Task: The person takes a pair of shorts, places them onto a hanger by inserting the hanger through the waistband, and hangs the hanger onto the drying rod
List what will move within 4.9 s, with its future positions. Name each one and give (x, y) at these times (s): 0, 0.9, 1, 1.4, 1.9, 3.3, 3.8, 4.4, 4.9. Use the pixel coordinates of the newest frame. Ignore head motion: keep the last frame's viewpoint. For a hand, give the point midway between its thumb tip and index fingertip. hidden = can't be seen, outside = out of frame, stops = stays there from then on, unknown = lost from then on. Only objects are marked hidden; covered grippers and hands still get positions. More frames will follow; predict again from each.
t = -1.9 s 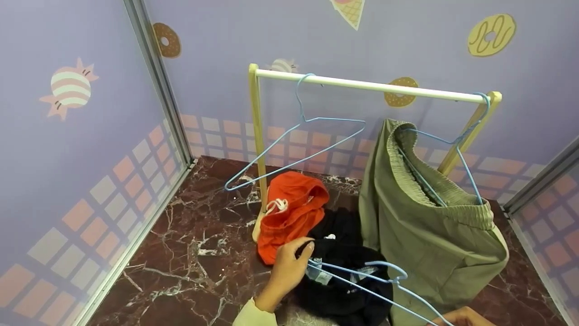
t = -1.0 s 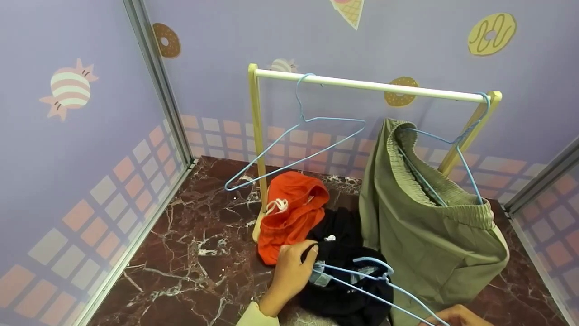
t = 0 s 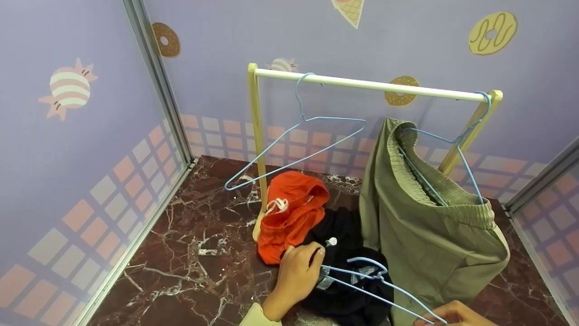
black shorts: (343, 268) (340, 267) (340, 267) (339, 265) (339, 265) (331, 256) stops
light blue wire hanger: (376, 287) (373, 286) (373, 286) (372, 285) (371, 284) (364, 281) (361, 279) (358, 278) (349, 277)
left hand: (321, 248) (328, 251) (328, 251) (330, 251) (335, 253) (356, 270) (359, 271) (356, 273) (350, 266)
right hand: (425, 318) (420, 317) (419, 316) (417, 315) (414, 314) (408, 313) (405, 311) stops

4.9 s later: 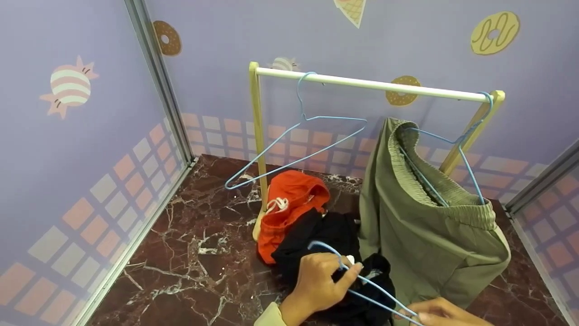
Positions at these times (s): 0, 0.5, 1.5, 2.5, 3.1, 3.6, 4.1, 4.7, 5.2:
black shorts: (331, 255) (335, 259) (341, 271) (342, 276) (342, 282) (346, 283) stops
light blue wire hanger: (349, 277) (340, 274) (335, 272) (325, 263) (318, 259) (320, 257) (321, 258) (322, 260) (325, 264)
left hand: (350, 266) (344, 259) (342, 256) (327, 249) (315, 244) (314, 245) (316, 247) (318, 251) (322, 254)
right hand: (405, 308) (398, 288) (386, 270) (384, 294) (403, 283) (417, 277) (424, 270) (426, 268) (422, 266)

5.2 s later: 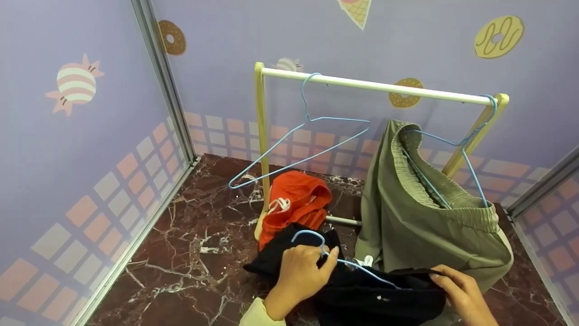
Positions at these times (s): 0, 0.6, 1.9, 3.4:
light blue wire hanger: (327, 264) (329, 266) (337, 271) (352, 273)
right hand: (424, 268) (403, 276) (384, 305) (415, 306)

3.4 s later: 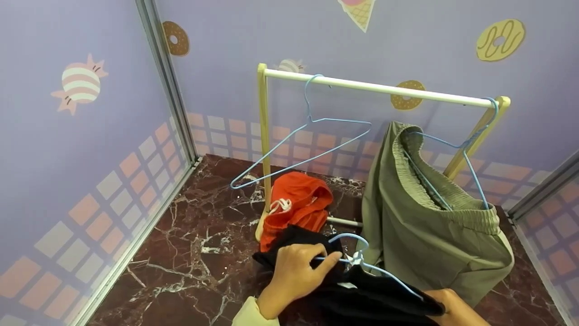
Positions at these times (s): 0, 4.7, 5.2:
black shorts: (346, 290) (372, 273) (374, 263)
light blue wire hanger: (353, 273) (417, 253) (438, 236)
left hand: (327, 256) (302, 223) (299, 219)

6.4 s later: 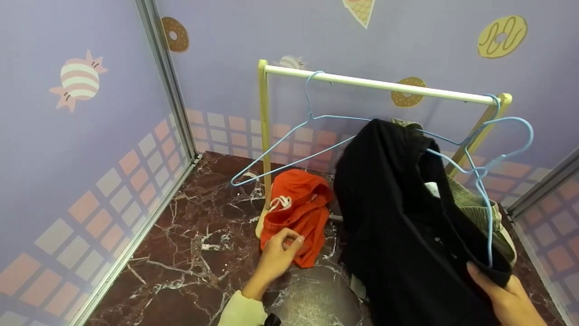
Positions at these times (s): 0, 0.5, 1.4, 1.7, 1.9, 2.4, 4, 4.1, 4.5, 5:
black shorts: (412, 231) (407, 220) (395, 209) (391, 210) (390, 210) stops
light blue wire hanger: (463, 188) (452, 165) (430, 152) (425, 151) (422, 149) (415, 154) stops
orange shorts: (297, 216) (297, 216) (295, 214) (294, 214) (294, 215) (291, 216) (290, 222) (290, 224) (291, 230) (285, 236)
left hand: (299, 234) (289, 229) (287, 239) (291, 241) (293, 238) (294, 233) (308, 245) (309, 246) (316, 249) (312, 252)
right hand: (463, 254) (450, 234) (427, 213) (423, 209) (421, 206) (414, 210) (394, 231) (377, 237) (330, 248) (312, 257)

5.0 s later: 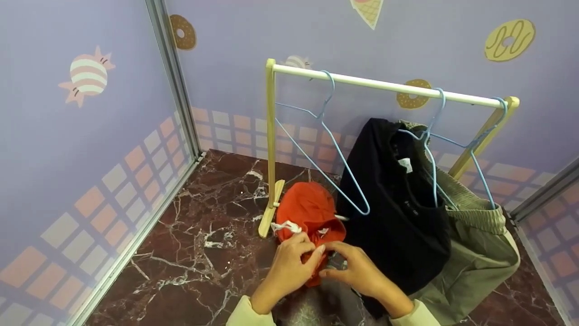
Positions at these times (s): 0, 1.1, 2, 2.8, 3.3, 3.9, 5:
orange shorts: (309, 230) (308, 243) (306, 244) (307, 245) stops
left hand: (316, 251) (323, 243) (314, 236) (313, 235) (315, 238) (314, 239) (308, 242)
right hand: (316, 257) (301, 269) (305, 255) (317, 242) (350, 221) (355, 202) (333, 186)

